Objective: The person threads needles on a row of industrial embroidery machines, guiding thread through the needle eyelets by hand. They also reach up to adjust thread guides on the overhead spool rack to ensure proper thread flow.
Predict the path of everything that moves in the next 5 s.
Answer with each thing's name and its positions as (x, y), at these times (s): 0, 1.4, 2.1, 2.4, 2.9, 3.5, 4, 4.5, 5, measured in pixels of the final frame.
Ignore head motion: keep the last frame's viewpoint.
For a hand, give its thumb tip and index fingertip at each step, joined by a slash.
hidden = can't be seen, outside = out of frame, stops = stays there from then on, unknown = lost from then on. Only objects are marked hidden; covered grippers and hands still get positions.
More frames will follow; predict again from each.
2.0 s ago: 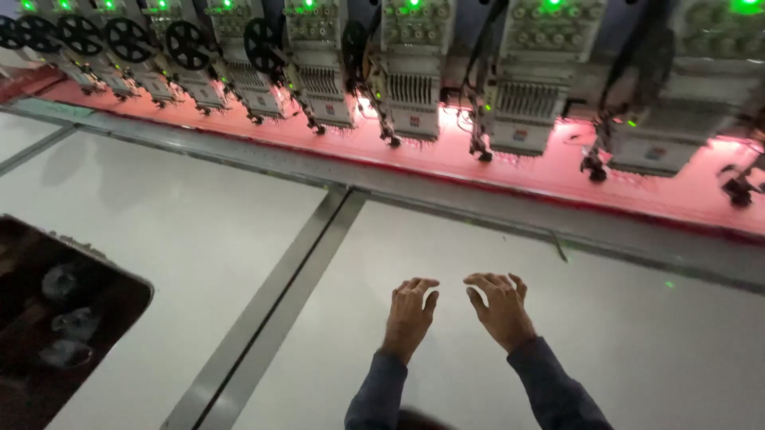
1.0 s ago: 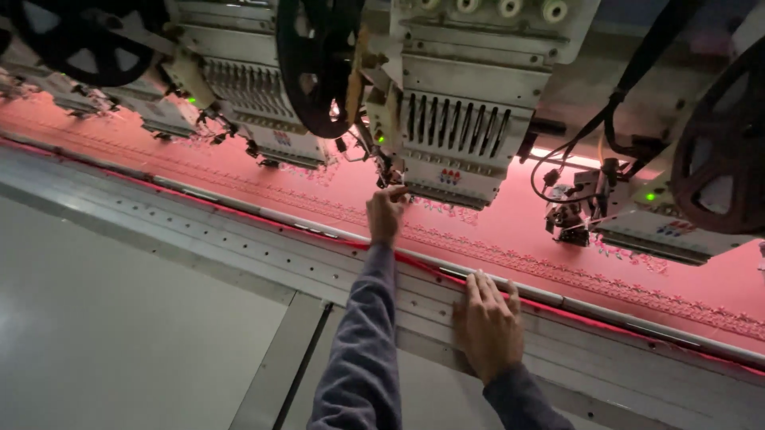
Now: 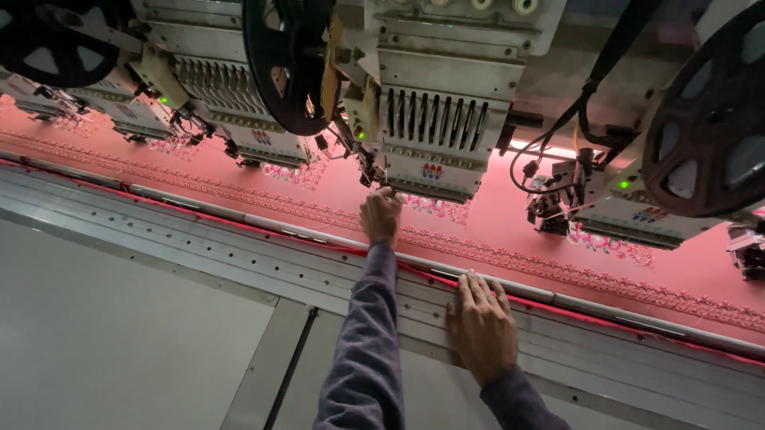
left hand: (397, 197)/(400, 194) (442, 216)/(438, 214) (579, 225)/(574, 219) (572, 228)/(567, 218) (588, 249)/(592, 245) (628, 248)/(615, 234) (703, 277)/(700, 276) (627, 243)/(627, 235) (627, 242)/(630, 236)
right hand: (452, 306)/(461, 276) (453, 307)/(461, 279) (603, 321)/(602, 299) (603, 322)/(603, 297) (605, 326)/(604, 299) (605, 333)/(601, 303) (703, 345)/(710, 325) (688, 345)/(673, 330) (672, 276)/(666, 268)

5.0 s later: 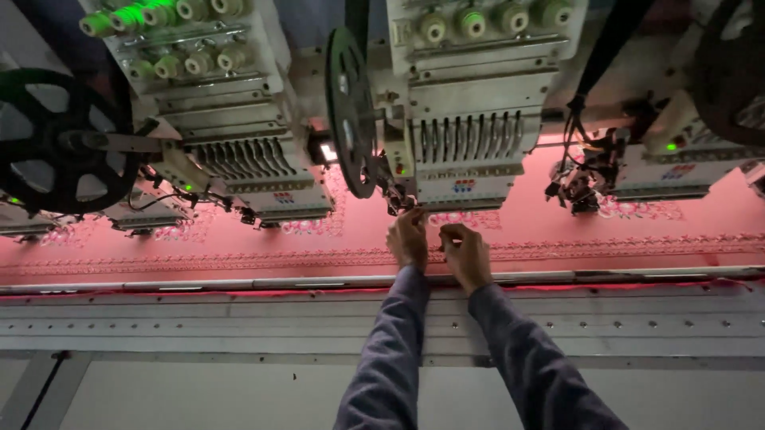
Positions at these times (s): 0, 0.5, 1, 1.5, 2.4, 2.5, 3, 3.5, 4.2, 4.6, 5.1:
left hand: (422, 215)/(424, 209) (433, 219)/(429, 220) (433, 232)/(435, 229) (424, 252)/(423, 254) (493, 222)/(494, 219) (492, 224)/(492, 220) (496, 228)/(492, 223) (495, 244)/(494, 239) (486, 236)/(494, 235) (470, 236)/(475, 236) (482, 243)/(487, 243)
right hand: (442, 234)/(441, 228) (435, 221)/(436, 222) (425, 213)/(433, 215) (417, 247)/(417, 239) (503, 228)/(502, 224) (502, 228)/(500, 224) (501, 226)/(502, 221) (493, 230)/(498, 228) (493, 207)/(494, 202) (507, 224)/(507, 227) (522, 226)/(514, 221)

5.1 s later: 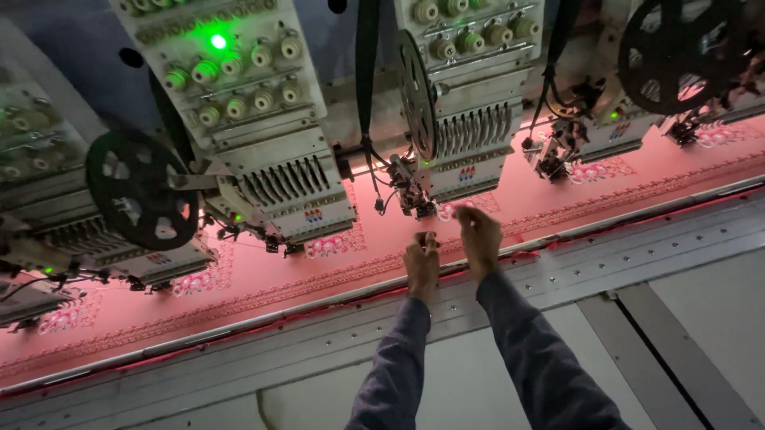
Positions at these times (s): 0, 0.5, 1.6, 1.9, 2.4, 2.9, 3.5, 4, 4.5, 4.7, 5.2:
left hand: (431, 235)/(436, 234) (451, 291)/(453, 271) unknown
right hand: (458, 210)/(452, 208) (452, 273)/(454, 266) unknown

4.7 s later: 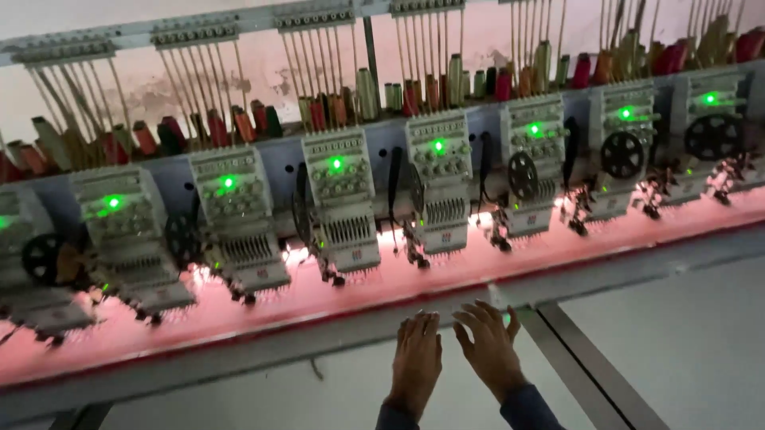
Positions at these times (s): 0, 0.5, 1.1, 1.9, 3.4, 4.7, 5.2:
left hand: (436, 337)/(436, 315) (420, 211)/(425, 193) (421, 174)/(421, 158) (431, 183)/(431, 168) (430, 175)/(427, 165) unknown
right hand: (458, 325)/(455, 317) (435, 205)/(430, 197) (434, 152)/(431, 146) (457, 134)/(455, 127) (453, 73)/(450, 63) (458, 3)/outside outside

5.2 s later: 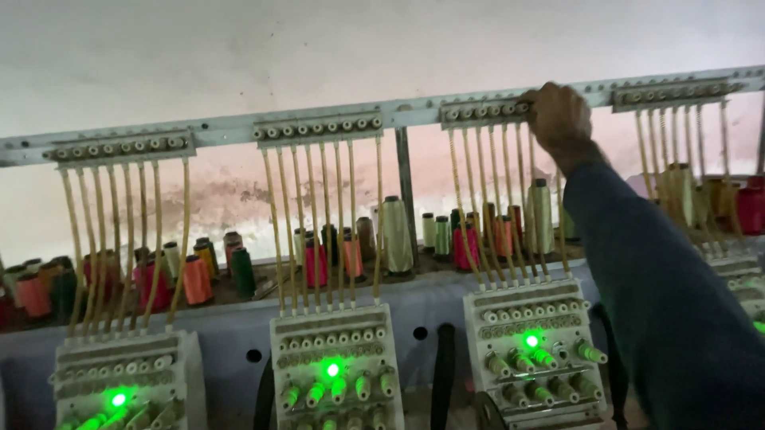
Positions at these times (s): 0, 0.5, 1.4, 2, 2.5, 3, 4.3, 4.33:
right hand: (525, 110)/(529, 99) (522, 100)/(521, 95) (508, 95)/(511, 92) (510, 104)/(516, 98) (513, 105)/(515, 96) (533, 109)/(523, 82) (542, 107)/(535, 96) (543, 106)/(535, 95)

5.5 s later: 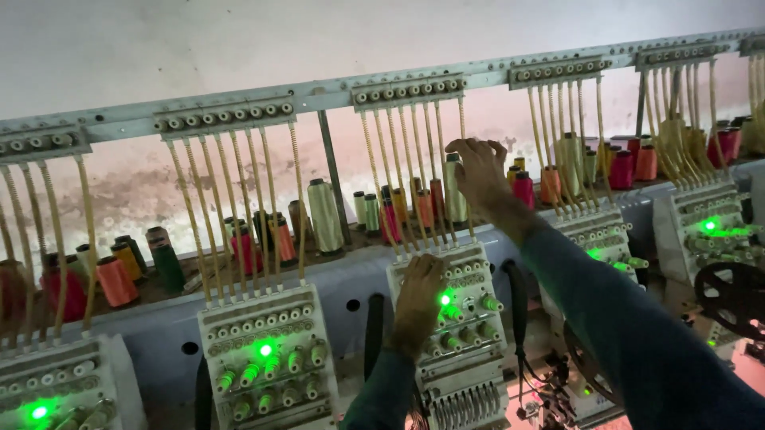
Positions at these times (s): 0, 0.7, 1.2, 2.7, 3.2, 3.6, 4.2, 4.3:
left hand: (449, 280)/(446, 270) (431, 300)/(439, 280) (433, 326)/(432, 303) unknown
right hand: (459, 169)/(448, 151) (457, 239)/(451, 229) (459, 311)/(451, 289) unknown

